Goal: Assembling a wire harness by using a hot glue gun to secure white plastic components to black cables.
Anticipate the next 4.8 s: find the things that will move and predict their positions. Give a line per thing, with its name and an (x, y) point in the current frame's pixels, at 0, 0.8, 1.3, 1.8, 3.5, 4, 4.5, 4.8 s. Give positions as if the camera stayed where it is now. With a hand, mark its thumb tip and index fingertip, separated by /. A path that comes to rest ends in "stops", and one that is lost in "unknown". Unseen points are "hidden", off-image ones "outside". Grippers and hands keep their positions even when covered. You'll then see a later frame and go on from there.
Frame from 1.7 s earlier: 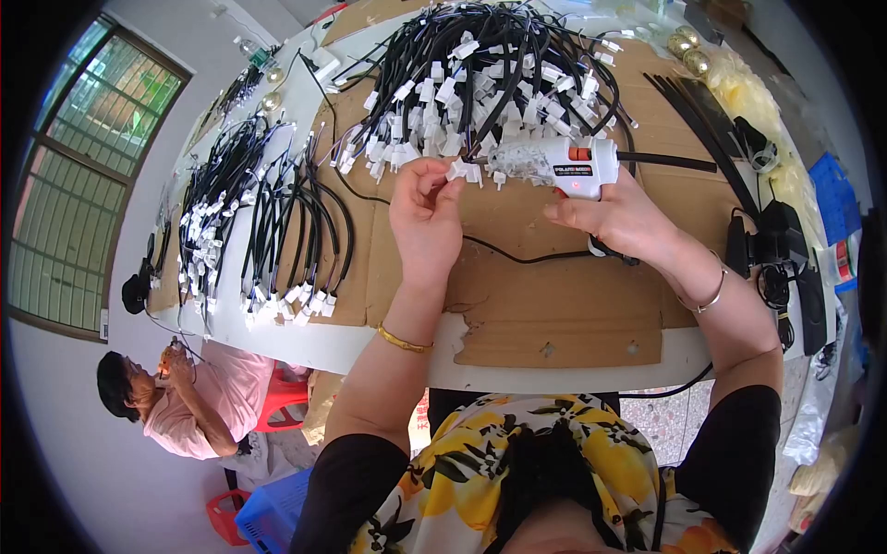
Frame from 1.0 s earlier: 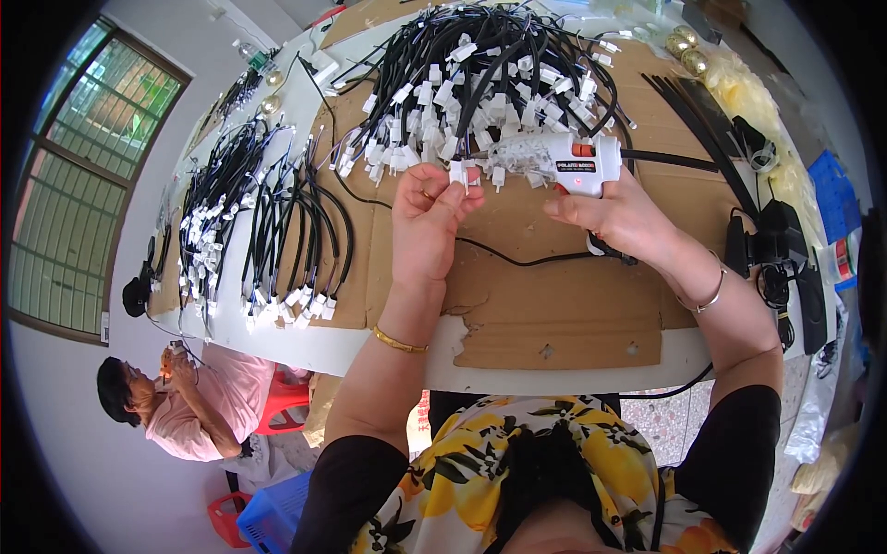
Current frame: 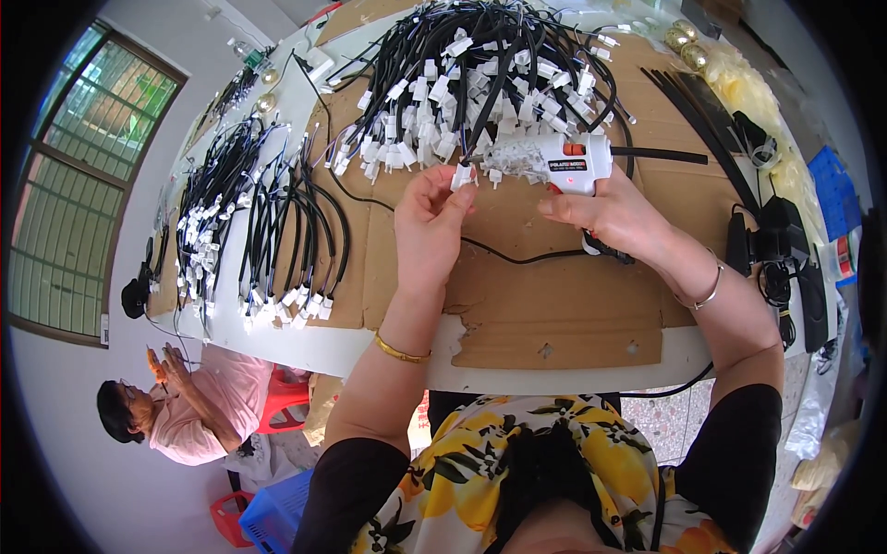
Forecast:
black cable with white connector: (499, 76) (489, 77) (480, 78) (479, 73) hidden (527, 101) stops
left hand: (469, 187)/(461, 173) (463, 186)/(447, 172) stops

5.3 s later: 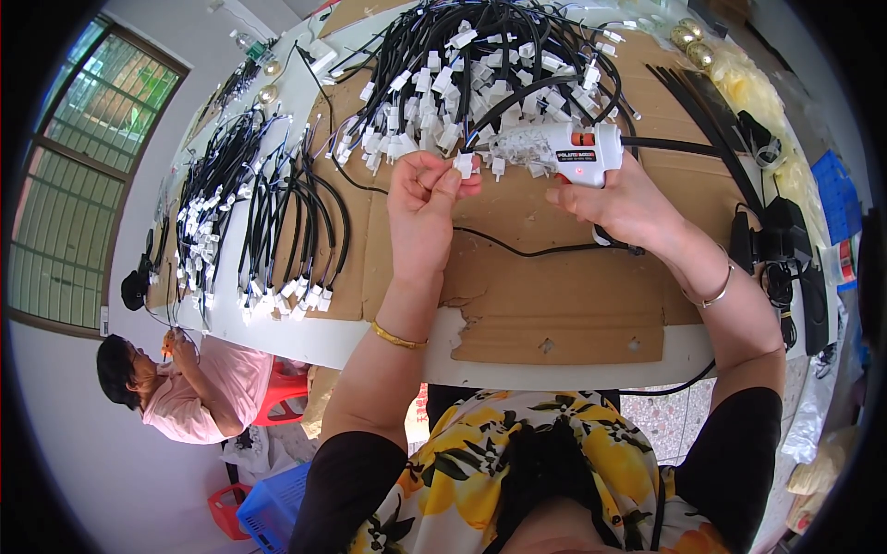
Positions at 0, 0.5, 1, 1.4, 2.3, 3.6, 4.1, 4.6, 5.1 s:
white hot glue gun: (574, 154) (574, 152) (576, 151) (569, 158) (567, 163) (614, 129) (604, 128) (599, 137) (594, 140)
black cable with white connector: (527, 90) (517, 86) (512, 85) (516, 86) (517, 88) hidden hidden (234, 213) (237, 229)
left hand: (454, 171)/(444, 160) (448, 172)/(444, 159) (439, 172)/(440, 159) (441, 173)/(442, 161) (443, 176)/(442, 163) (369, 61)/(357, 55) (108, 91)/(109, 88) (213, 281)/(205, 277) (232, 297)/(225, 286)
right hand: (551, 194)/(563, 180) (551, 194)/(562, 181) (553, 192)/(564, 180) (552, 204)/(553, 184) (554, 210)/(556, 191) (589, 159)/(593, 180) (588, 162)/(588, 175) (584, 169)/(589, 178) (583, 173)/(591, 184)

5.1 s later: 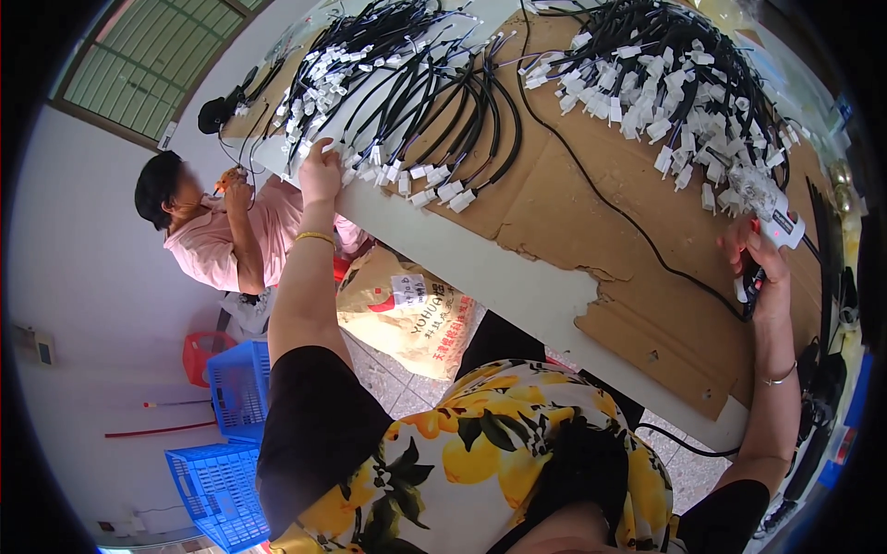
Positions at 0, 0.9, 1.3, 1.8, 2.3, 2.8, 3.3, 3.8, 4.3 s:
white hot glue gun: (771, 216) (765, 213) (763, 209) (767, 209) (785, 213) (789, 214) (780, 213) stops
black cable with white connector: hidden hidden (581, 46) (600, 0) (596, 11) (674, 76) (635, 73) outside (688, 83)
left hand: (332, 153)/(329, 140) (494, 56)/(493, 58) (518, 52)/(515, 51) outside unknown
right hand: (752, 235)/(747, 246) (743, 235)/(731, 248) (743, 226)/(727, 239) (745, 226)/(730, 247) (759, 221)/(746, 234) (763, 221)/(749, 232) (755, 226)/(740, 239) stops

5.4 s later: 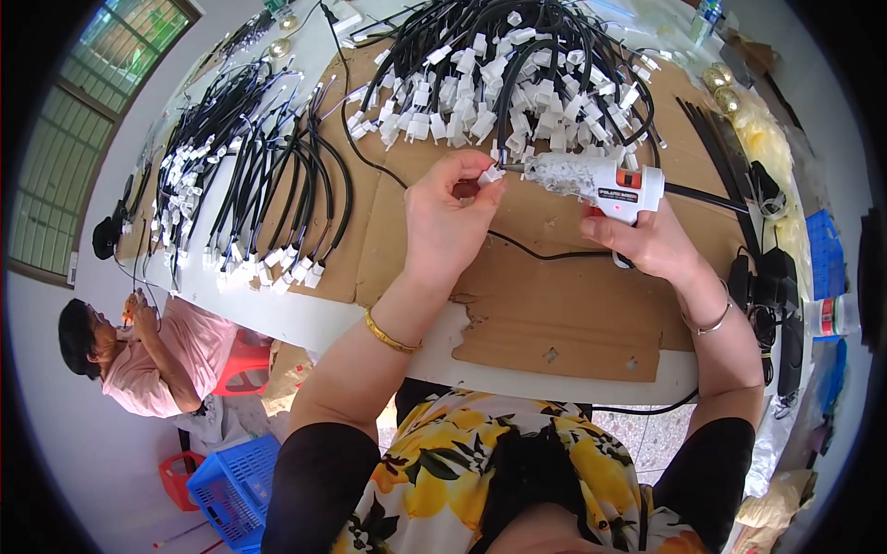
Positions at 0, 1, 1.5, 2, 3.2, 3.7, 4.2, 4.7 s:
left hand: (497, 184)/(485, 161) (495, 182)/(472, 160) (494, 183)/(475, 158) (493, 183)/(476, 158) (491, 180)/(465, 157) (487, 181)/(464, 158) stops

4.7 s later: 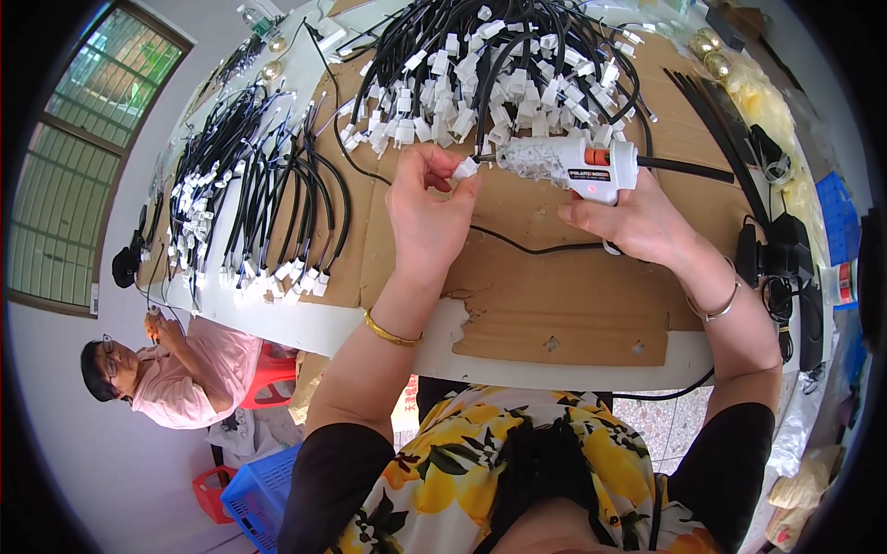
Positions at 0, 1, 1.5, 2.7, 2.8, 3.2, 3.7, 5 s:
black cable with white connector: (498, 60) (510, 67) (514, 67) (493, 54) (494, 54) (495, 53) (503, 52) (530, 68)
right hand: (565, 215)/(570, 196) (561, 211)/(564, 191) (563, 212)/(560, 182) (565, 203)/(564, 176) (565, 201)/(565, 177) (564, 203)/(568, 180) (561, 200)/(567, 174) (562, 206)/(568, 187)

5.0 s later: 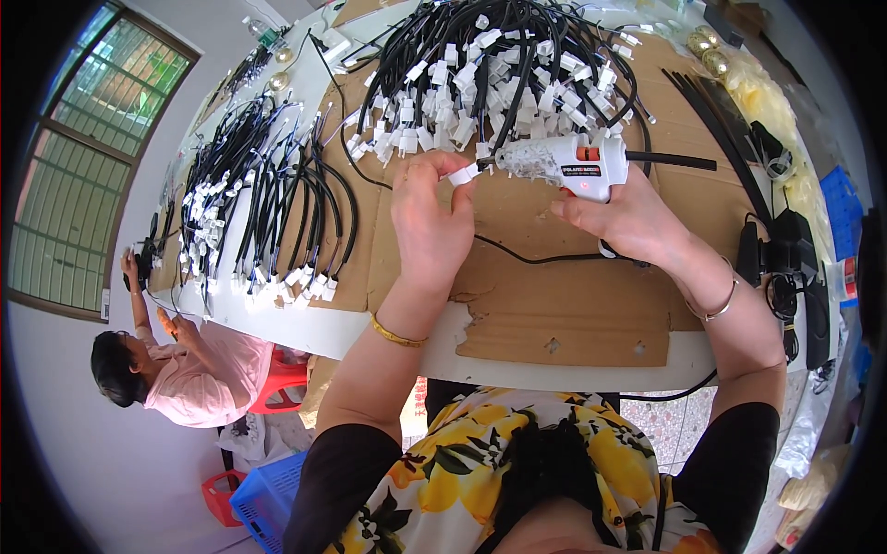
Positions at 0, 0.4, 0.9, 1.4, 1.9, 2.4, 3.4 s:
white hot glue gun: (577, 166) (576, 168) (577, 168) (581, 163) (617, 142) (623, 133) (606, 147)
black cable with white connector: (525, 76) (528, 76) (509, 73) (494, 68) (487, 65) (412, 115) (307, 211)
left hand: (467, 177)/(451, 168) (466, 178)/(451, 170) (464, 176)/(439, 167) (462, 173)/(440, 161) (463, 161)/(445, 151) outside (300, 288)/(276, 286)
right hand: (560, 210)/(566, 191) (562, 212)/(570, 198) (560, 212)/(570, 196) (562, 203)/(565, 181) (587, 177)/(588, 171) (599, 170)/(597, 174) (587, 191)/(576, 177)

